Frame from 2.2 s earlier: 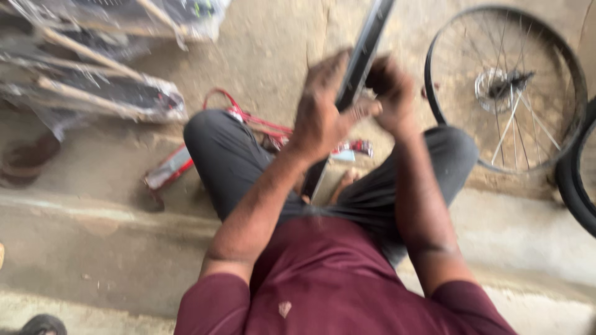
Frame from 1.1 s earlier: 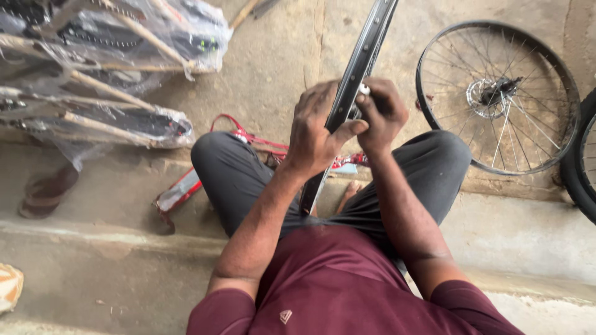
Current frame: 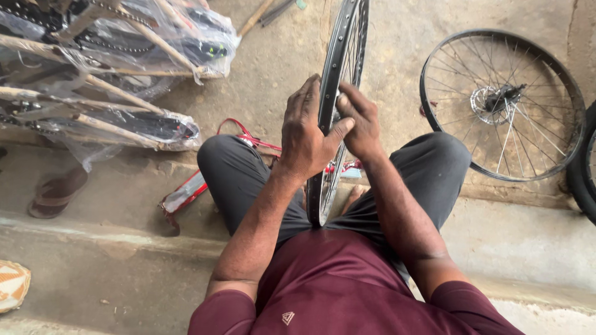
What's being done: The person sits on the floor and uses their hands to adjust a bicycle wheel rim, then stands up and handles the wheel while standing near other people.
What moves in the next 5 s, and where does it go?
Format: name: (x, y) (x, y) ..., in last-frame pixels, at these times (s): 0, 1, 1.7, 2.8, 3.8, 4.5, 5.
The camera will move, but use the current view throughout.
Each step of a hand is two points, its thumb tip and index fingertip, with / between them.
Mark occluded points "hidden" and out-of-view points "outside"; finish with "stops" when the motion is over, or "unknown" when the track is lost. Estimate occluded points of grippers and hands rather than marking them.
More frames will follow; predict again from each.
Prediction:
black spoked bicycle wheel: (333, 110) (327, 119) (324, 119) (349, 122) (350, 121) (351, 125) (355, 122)
small silver spoke wrench: (339, 95) hidden (327, 124) hidden hidden hidden hidden
left hand: (350, 122)/(316, 77) (354, 126)/(319, 84) (330, 159)/(304, 126) (380, 136)/(350, 85) (379, 136)/(350, 84) (370, 147)/(343, 100) (383, 141)/(349, 89)
right hand: (340, 101)/(334, 84) (323, 103)/(334, 94) (330, 130)/(327, 124) (369, 126)/(354, 109) (354, 123)/(363, 108) (357, 116)/(362, 108) (355, 122)/(356, 101)

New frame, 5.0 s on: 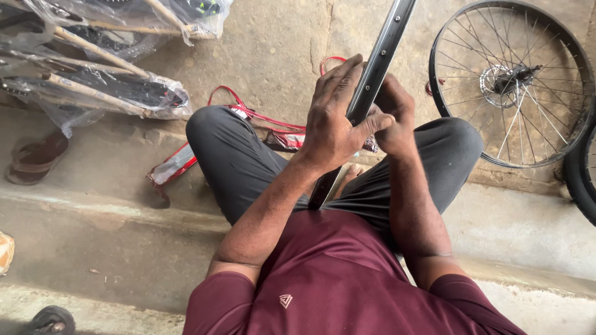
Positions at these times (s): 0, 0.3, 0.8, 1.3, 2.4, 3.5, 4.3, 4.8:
black spoked bicycle wheel: (361, 102) (361, 102) (360, 106) (348, 100) (346, 100) (348, 106) (343, 107) (342, 108)
small silver spoke wrench: hidden (376, 105) (369, 100) (362, 95) hidden hidden hidden (357, 104)
left hand: (391, 126)/(359, 64) (392, 130)/(362, 68) (386, 131)/(357, 73) (372, 121)/(346, 62) (370, 120)/(347, 66) (378, 126)/(348, 67) (367, 123)/(342, 71) (358, 143)/(332, 97)
right hand: (361, 103)/(364, 78) (367, 88)/(379, 96) (346, 100)/(367, 76) (353, 82)/(372, 89) (349, 89)/(337, 79) (365, 110)/(354, 93) (346, 114)/(346, 93) (348, 104)/(352, 91)

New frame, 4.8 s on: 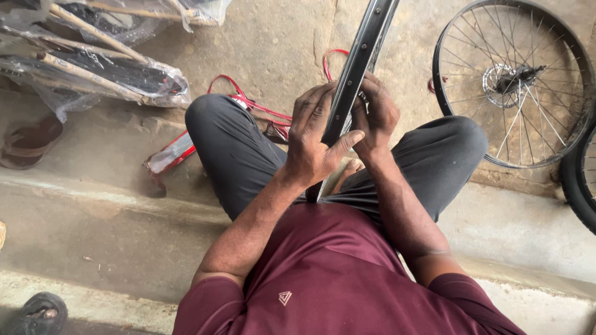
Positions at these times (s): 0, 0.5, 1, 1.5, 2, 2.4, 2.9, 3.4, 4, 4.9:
black spoked bicycle wheel: (346, 99) (354, 94) (357, 96) (355, 99) (355, 97) (351, 95) (352, 87) (349, 95) (353, 97) (348, 96)
left hand: (362, 134)/(337, 86) (377, 114)/(352, 61) (384, 118)/(357, 66) (379, 121)/(348, 74) (379, 127)/(345, 72) (379, 94)/(356, 42) (362, 119)/(340, 64) (374, 118)/(350, 56) (374, 126)/(351, 64) (373, 121)/(349, 59)
right hand: (352, 96)/(356, 82) (355, 100)/(356, 73) (375, 109)/(364, 93) (345, 93)/(343, 80) (349, 81)/(370, 83) (354, 93)/(358, 90) (356, 102)/(361, 89) (360, 99)/(361, 79) (346, 94)/(353, 86) (348, 102)/(366, 100)

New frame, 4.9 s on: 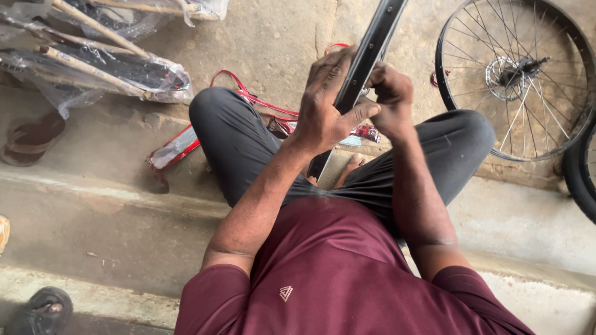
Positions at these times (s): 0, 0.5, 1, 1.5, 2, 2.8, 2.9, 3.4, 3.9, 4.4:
black spoked bicycle wheel: (352, 87) (356, 73) (357, 65) (371, 82) (358, 87) (364, 88) (358, 87) (350, 89) (344, 95) (353, 92)
small silver spoke wrench: (365, 91) (361, 79) (356, 67) hidden hidden (382, 90) (382, 90) hidden hidden hidden
left hand: (378, 111)/(353, 49) (377, 61)/(347, 2) (368, 91)/(351, 35) (395, 119)/(376, 56) (390, 112)/(363, 44) (391, 113)/(366, 52) (386, 107)/(358, 47) (380, 101)/(359, 55) (370, 73)/(358, 42) (405, 51)/(392, 54)
right hand: (352, 93)/(370, 91) (372, 68)/(371, 67) (354, 77)/(347, 66) (380, 94)/(366, 81) (365, 97)/(371, 94) (364, 100)/(366, 78) (360, 95)/(372, 90) (352, 76)/(358, 65) (405, 50)/(403, 52) (418, 63)/(416, 68)

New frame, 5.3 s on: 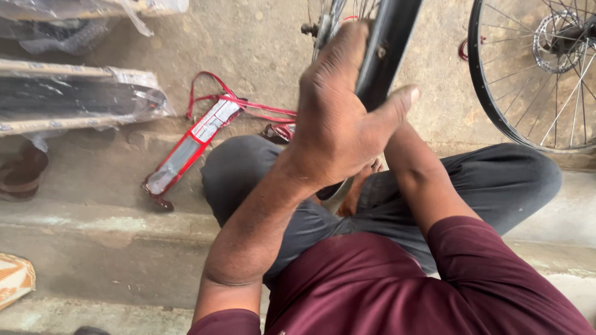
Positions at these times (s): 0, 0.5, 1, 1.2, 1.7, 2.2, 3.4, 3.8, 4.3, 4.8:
black spoked bicycle wheel: (365, 61) (399, 123) (394, 141) (381, 132) (381, 122) (397, 131) (388, 135) (397, 125) (388, 119) (391, 136)
small silver spoke wrench: hidden (488, 3) (462, 80) (416, 105) hidden hidden (409, 127) hidden hidden hidden
left hand: (412, 87)/(386, 41) (425, 149)/(418, 123) (408, 156)/(404, 137) (407, 148)/(385, 99) (418, 141)/(393, 62) (439, 176)/(421, 83) (434, 167)/(408, 86) (427, 160)/(395, 82) (427, 170)/(392, 81) (438, 182)/(413, 93)
right hand: (374, 41)/(377, 37) (497, 5)/outside (455, 93)/(466, 76) (408, 112)/(416, 99) (407, 100)/(392, 81) (409, 128)/(416, 98) (399, 132)/(404, 118) (414, 100)/(409, 80) (385, 136)/(386, 93) (385, 122)/(401, 126)

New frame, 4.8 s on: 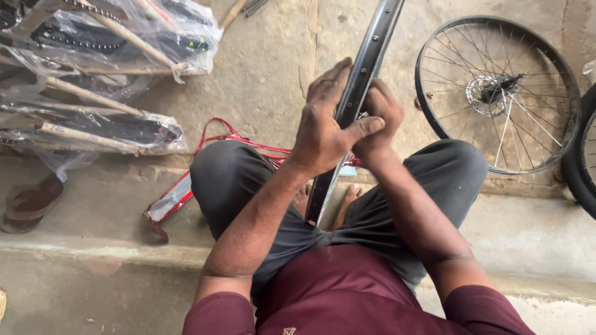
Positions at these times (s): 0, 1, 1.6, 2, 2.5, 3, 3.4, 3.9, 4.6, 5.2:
black spoked bicycle wheel: (351, 107) (354, 110) (343, 113) (345, 100) (334, 92) (339, 97) (340, 97) (340, 97) (341, 96) (347, 105)
left hand: (384, 127)/(356, 66) (387, 134)/(360, 76) (370, 125)/(354, 88) (358, 122)/(350, 85) (356, 110)/(320, 54) (364, 120)/(335, 63) (369, 121)/(337, 60) (365, 120)/(341, 65) (371, 121)/(347, 68) (378, 123)/(352, 71)
right hand: (349, 106)/(359, 107) (361, 117)/(349, 101) (349, 115)/(357, 111) (373, 92)/(375, 87) (338, 107)/(329, 100) (343, 111)/(332, 99) (339, 116)/(340, 99) (348, 123)/(354, 118) (346, 116)/(339, 105) (361, 126)/(355, 113)

